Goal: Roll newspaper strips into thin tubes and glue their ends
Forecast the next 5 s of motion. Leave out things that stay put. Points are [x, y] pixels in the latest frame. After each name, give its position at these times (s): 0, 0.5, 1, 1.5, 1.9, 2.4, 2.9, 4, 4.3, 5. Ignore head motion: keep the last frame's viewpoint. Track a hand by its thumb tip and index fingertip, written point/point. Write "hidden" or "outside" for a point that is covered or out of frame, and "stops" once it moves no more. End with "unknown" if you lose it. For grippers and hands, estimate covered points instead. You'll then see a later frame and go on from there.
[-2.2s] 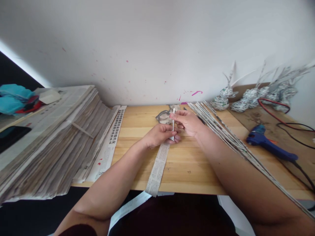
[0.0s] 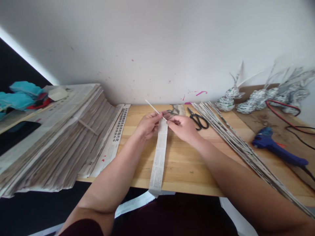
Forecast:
newspaper strip rolled into a thin tube: [159, 163] [161, 164] [165, 168] [165, 169] [165, 169] [165, 168] [165, 168] [162, 168] [162, 168] [161, 165]
crumpled beige cloth: [173, 111] [173, 111] [173, 111] [173, 111] [173, 111] [173, 111] [173, 111] [173, 111] [173, 111] [170, 117]
left hand: [163, 113]/[166, 113] [164, 115]/[167, 114] [180, 131]/[184, 131] [183, 134]/[185, 138] [182, 134]/[185, 138] [183, 135]/[186, 139] [183, 135]/[186, 139] [184, 138]/[187, 143] [183, 138]/[186, 142] [180, 134]/[183, 139]
right hand: [166, 121]/[167, 125] [168, 131]/[171, 133] [171, 120]/[166, 122] [171, 120]/[171, 123] [173, 119]/[171, 123] [174, 117]/[171, 122] [174, 118]/[172, 123] [175, 115]/[176, 121] [173, 121]/[174, 125] [170, 121]/[173, 124]

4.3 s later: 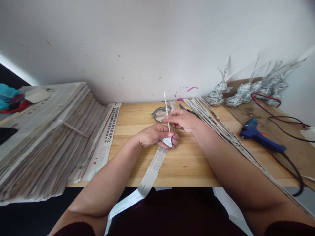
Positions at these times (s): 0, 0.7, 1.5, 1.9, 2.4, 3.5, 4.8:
newspaper strip rolled into a thin tube: [155, 165] [154, 163] [155, 160] [154, 159] [155, 158] [159, 157] [159, 153]
right hand: [164, 118]/[166, 122] [162, 119]/[166, 121] [165, 114]/[162, 119] stops

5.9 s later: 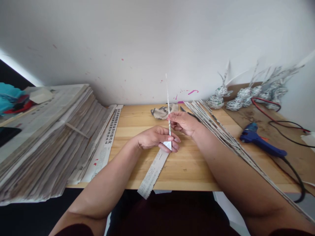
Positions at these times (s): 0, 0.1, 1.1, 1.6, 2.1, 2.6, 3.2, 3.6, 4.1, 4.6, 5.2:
newspaper strip rolled into a thin tube: [163, 153] [163, 152] [163, 149] [167, 143] [167, 143] [168, 143] [168, 145] [170, 150] [169, 150] [173, 145] [172, 137]
left hand: [175, 138]/[179, 141] [174, 138]/[179, 141] [175, 138]/[178, 140] [173, 136]/[178, 138] [174, 137]/[178, 140] [174, 136]/[178, 139] [175, 140]/[179, 143] [177, 145]/[181, 149] [176, 146]/[181, 149] [177, 149]/[182, 152] [177, 142]/[180, 143]
right hand: [168, 115]/[168, 120] [168, 115]/[167, 121] [163, 120]/[165, 124] [167, 121]/[166, 125] [166, 118]/[165, 124] [167, 118]/[166, 122] [170, 110]/[169, 117] [176, 108]/[174, 112] [180, 100]/[175, 105] [180, 104]/[177, 111] [177, 107]/[174, 112]

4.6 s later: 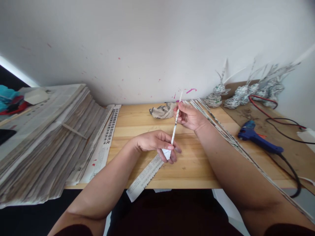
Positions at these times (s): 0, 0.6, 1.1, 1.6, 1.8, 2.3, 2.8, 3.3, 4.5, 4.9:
newspaper strip rolled into a thin tube: [171, 144] [171, 136] [171, 135] [173, 139] [170, 131] [165, 123] [167, 125] stops
left hand: [176, 148]/[181, 151] [175, 141]/[179, 142] [175, 139]/[179, 141] [177, 146]/[180, 148] [176, 137]/[179, 138] [172, 128]/[173, 128] [173, 131]/[174, 132] stops
right hand: [178, 102]/[176, 110] [175, 106]/[173, 111] [171, 106]/[169, 115] [164, 121]/[164, 123] [165, 120]/[165, 119] [168, 114]/[170, 119] [164, 118]/[159, 122] [164, 117]/[165, 119] stops

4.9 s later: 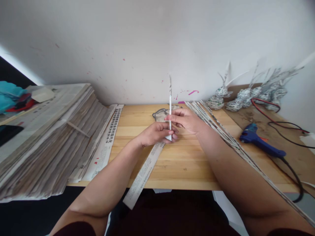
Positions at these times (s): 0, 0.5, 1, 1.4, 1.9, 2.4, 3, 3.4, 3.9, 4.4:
newspaper strip rolled into a thin tube: [170, 123] [171, 121] [172, 117] [175, 113] [177, 112] [179, 109] [182, 105] [183, 99] [181, 96] [178, 94]
left hand: [176, 132]/[178, 133] [177, 133]/[178, 136] [177, 135]/[179, 138] [178, 135]/[180, 140] [180, 138]/[181, 141] [179, 138]/[181, 141] [179, 141]/[181, 143] stops
right hand: [167, 116]/[167, 119] [167, 119]/[169, 123] [166, 118]/[171, 122] [171, 120]/[172, 124] [172, 121]/[173, 124] [173, 119]/[175, 122] [178, 115]/[175, 119] [174, 121]/[174, 124] [173, 120]/[173, 122] [172, 122]/[173, 124]

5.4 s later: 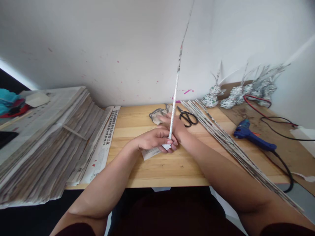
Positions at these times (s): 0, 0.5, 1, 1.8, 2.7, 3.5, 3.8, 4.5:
newspaper strip rolled into a thin tube: [176, 90] [168, 86] [174, 86] [175, 80] [170, 72] [176, 75] [179, 75] [182, 74]

